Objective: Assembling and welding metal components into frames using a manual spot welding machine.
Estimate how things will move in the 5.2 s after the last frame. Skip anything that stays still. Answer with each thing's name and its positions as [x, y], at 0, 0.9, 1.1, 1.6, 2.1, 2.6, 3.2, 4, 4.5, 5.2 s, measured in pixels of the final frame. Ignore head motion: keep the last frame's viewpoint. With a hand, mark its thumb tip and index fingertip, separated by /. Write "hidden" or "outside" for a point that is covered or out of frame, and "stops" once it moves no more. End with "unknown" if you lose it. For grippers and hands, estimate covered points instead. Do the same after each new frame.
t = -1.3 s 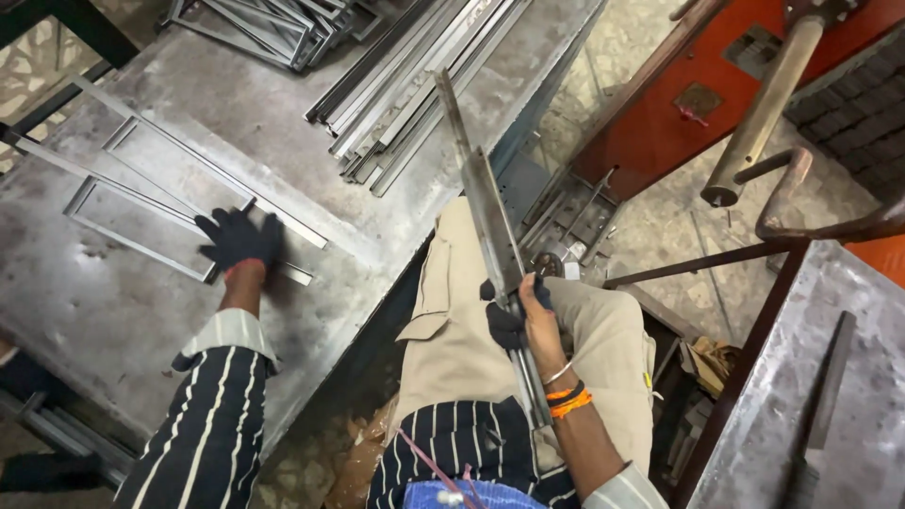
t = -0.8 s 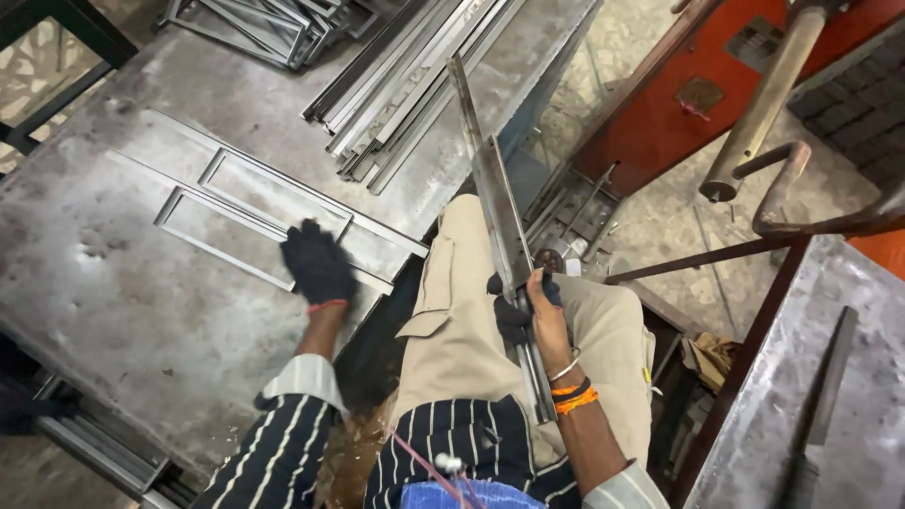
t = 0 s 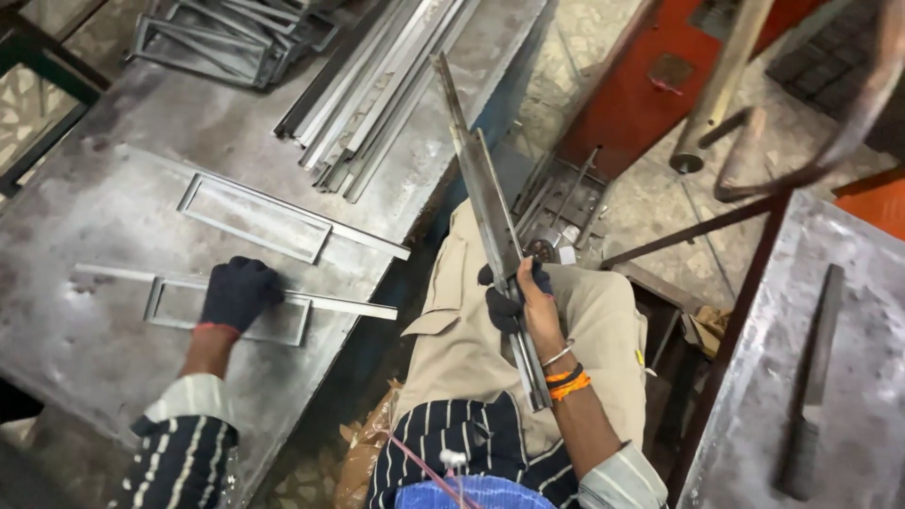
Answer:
rectangular metal frame with long rails: [229, 307] [473, 152] [505, 167] [605, 189] [727, 260] [735, 209] [772, 186] [803, 115] [783, 171] [684, 284]
long flat metal plate with strip: [491, 226] [528, 194] [544, 192] [638, 209] [756, 304] [756, 251] [791, 237] [849, 154] [833, 215] [736, 296]
left hand: [275, 286]/[267, 281] [451, 63]/[446, 28] [481, 89]/[483, 67] [589, 192]/[581, 153] [690, 288]/[698, 211] [704, 242]/[711, 163] [738, 204]/[749, 195] [769, 120]/[774, 118] [737, 182]/[748, 172] [645, 306]/[657, 301]
right hand: [531, 257]/[501, 271] [547, 264]/[508, 274] [560, 264]/[534, 283] [617, 310]/[598, 296] [721, 390]/[676, 382] [699, 345]/[666, 333] [748, 317]/[698, 311] [816, 215]/[765, 225] [774, 282]/[748, 300] [648, 405]/[627, 392]

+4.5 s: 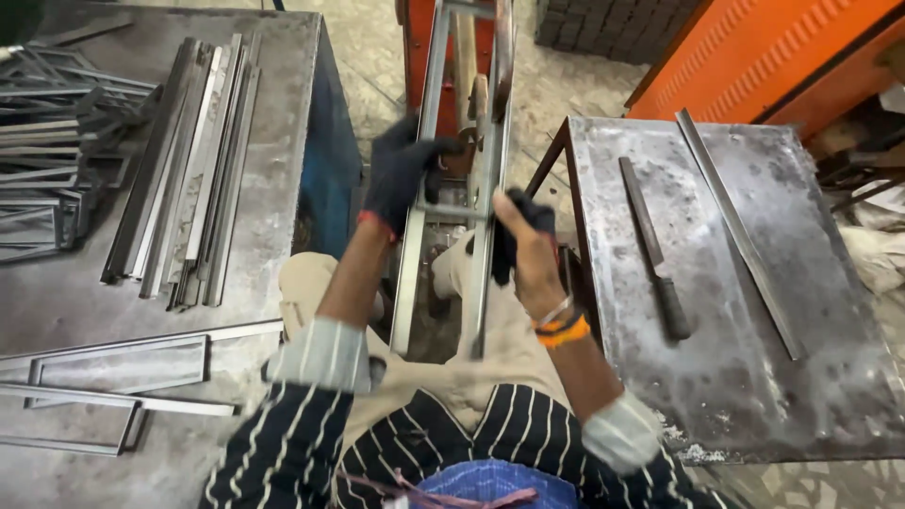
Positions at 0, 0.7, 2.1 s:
rectangular metal frame with long rails: [458, 120] [448, 231] outside
long flat metal plate with strip: [499, 134] [492, 220] [250, 287]
left hand: [442, 142]/[449, 131] [424, 262]/[435, 254] [55, 494]/outside
right hand: [497, 198]/[494, 219] [479, 335]/[467, 335] [291, 323]/[271, 299]

